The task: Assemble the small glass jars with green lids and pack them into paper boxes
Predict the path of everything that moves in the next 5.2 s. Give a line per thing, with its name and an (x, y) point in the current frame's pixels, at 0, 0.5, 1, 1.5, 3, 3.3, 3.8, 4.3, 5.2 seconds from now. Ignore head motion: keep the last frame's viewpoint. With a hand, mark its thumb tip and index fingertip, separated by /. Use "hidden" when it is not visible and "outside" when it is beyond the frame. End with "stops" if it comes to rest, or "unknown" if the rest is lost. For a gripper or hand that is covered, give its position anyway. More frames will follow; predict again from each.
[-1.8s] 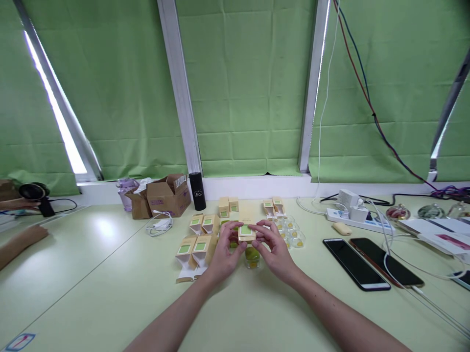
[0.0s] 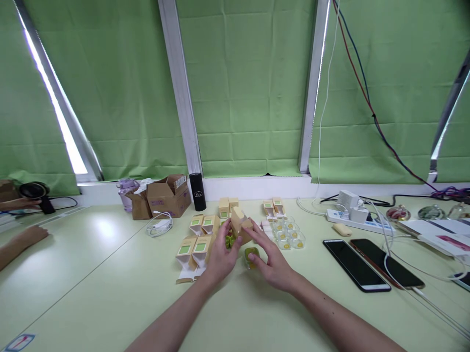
tan paper box with green label: (239, 221) (235, 224) (235, 228) (245, 247) (248, 256) (249, 257) stops
glass jar with green lid: (251, 257) (251, 257) (252, 257) (261, 249) (262, 248) (262, 239) (257, 228) stops
left hand: (240, 235)/(233, 218) (235, 230)/(234, 223) (234, 230)/(224, 217) (240, 248)/(238, 231) (242, 239)/(242, 233) (241, 239)/(242, 232) (243, 239)/(243, 232) (246, 242)/(243, 230) (233, 251)/(242, 228)
right hand: (248, 254)/(243, 228) (249, 257)/(247, 227) (255, 260)/(246, 244) (264, 254)/(259, 247) (268, 253)/(262, 247) (267, 243)/(263, 236) (263, 234)/(260, 220) (260, 236)/(256, 223) (263, 235)/(258, 223)

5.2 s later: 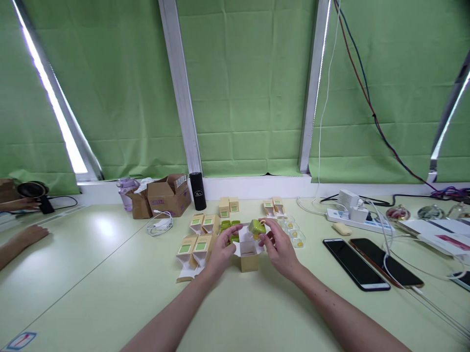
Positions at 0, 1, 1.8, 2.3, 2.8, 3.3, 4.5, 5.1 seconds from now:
glass jar with green lid: (256, 230) (250, 244) (247, 249) (248, 251) stops
left hand: (233, 250)/(242, 227) (234, 251)/(242, 227) (234, 251)/(242, 227) (235, 251)/(243, 227) (235, 250)/(243, 227) (235, 249)/(242, 227) (245, 244)/(243, 227) (245, 247)/(243, 227)
right hand: (263, 234)/(258, 223) (257, 251)/(250, 241) (254, 247)/(249, 250) (252, 247)/(248, 251) (252, 248)/(246, 254) (258, 238)/(250, 238) (258, 237)/(260, 231) (257, 241)/(260, 231)

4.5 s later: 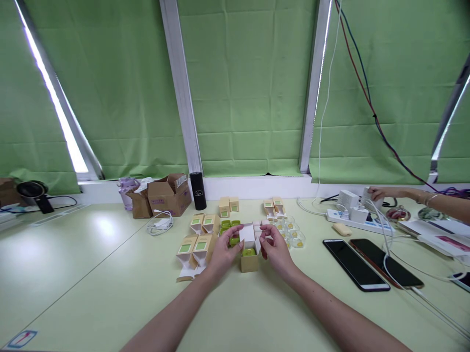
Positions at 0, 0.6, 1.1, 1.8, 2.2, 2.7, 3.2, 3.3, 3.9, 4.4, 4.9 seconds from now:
left hand: (245, 244)/(243, 227) (245, 246)/(243, 227) (244, 246)/(243, 227) (244, 246)/(243, 227) (244, 246)/(243, 227) (245, 245)/(240, 233) (245, 246)/(244, 243) (245, 246)/(244, 243) (245, 245)/(243, 244) (240, 245)/(241, 248) (241, 252)/(243, 252)
right hand: (258, 237)/(260, 230) (257, 241)/(260, 231) (252, 243)/(257, 232) (250, 246)/(255, 233) (251, 246)/(254, 235) (251, 246)/(254, 234) (251, 247)/(253, 236) (252, 248)/(252, 236) (255, 247)/(255, 245) (257, 251)/(256, 251) (259, 253)/(257, 254)

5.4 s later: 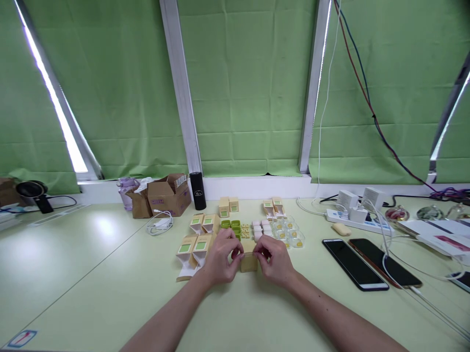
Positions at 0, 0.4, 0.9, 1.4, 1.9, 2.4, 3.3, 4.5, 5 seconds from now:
tan paper box with green label: (249, 257) (249, 257) (249, 258) (250, 257) (248, 256) (251, 253) (254, 250) (237, 202) (237, 210)
left hand: (240, 254)/(241, 257) (241, 255)/(240, 259) (242, 256)/(240, 263) (236, 239)/(237, 247) (237, 239)/(244, 237) (237, 239)/(240, 246) (251, 255)/(253, 234) (234, 205)/(238, 196) (235, 214)/(238, 206)
right hand: (260, 254)/(257, 257) (261, 255)/(258, 260) (262, 257)/(259, 262) (263, 257)/(254, 249) (257, 259)/(252, 248) (265, 251)/(258, 247) (264, 255)/(263, 253) (265, 258)/(263, 258) (259, 259)/(261, 258)

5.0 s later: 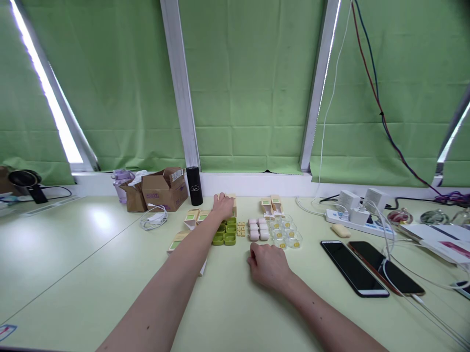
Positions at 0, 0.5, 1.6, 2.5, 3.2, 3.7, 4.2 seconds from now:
green square lid: (230, 240) (230, 240) (230, 240) (230, 240) (230, 240) (235, 244) (244, 241)
left hand: (231, 211)/(234, 203) (236, 217)/(236, 210) (240, 213)/(237, 205) (227, 218)/(230, 219) (223, 245)/(222, 251) (224, 253)/(228, 256) (234, 251)/(240, 251)
right hand: (253, 259)/(255, 259) (253, 259)/(254, 259) (252, 260)/(254, 259) (252, 260)/(253, 260) (252, 260)/(253, 261) (253, 256)/(249, 247) (250, 251)/(247, 237)

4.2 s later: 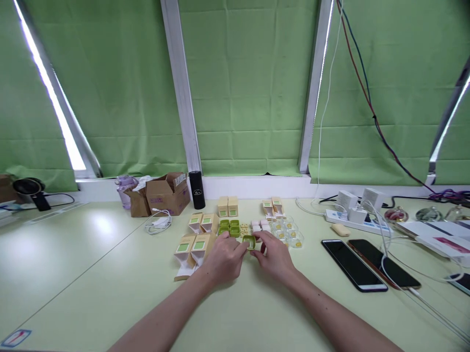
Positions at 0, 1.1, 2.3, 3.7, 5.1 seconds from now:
green square lid: (249, 242) (249, 237) (248, 237) (250, 242) (235, 229)
left hand: (240, 251)/(245, 251) (240, 243)/(246, 230) (242, 237)/(243, 240) (248, 248)/(254, 234) (236, 236)/(232, 223)
right hand: (255, 251)/(251, 238) (254, 245)/(253, 227) (252, 248)/(250, 231) (251, 241)/(247, 236) (251, 249)/(246, 247)

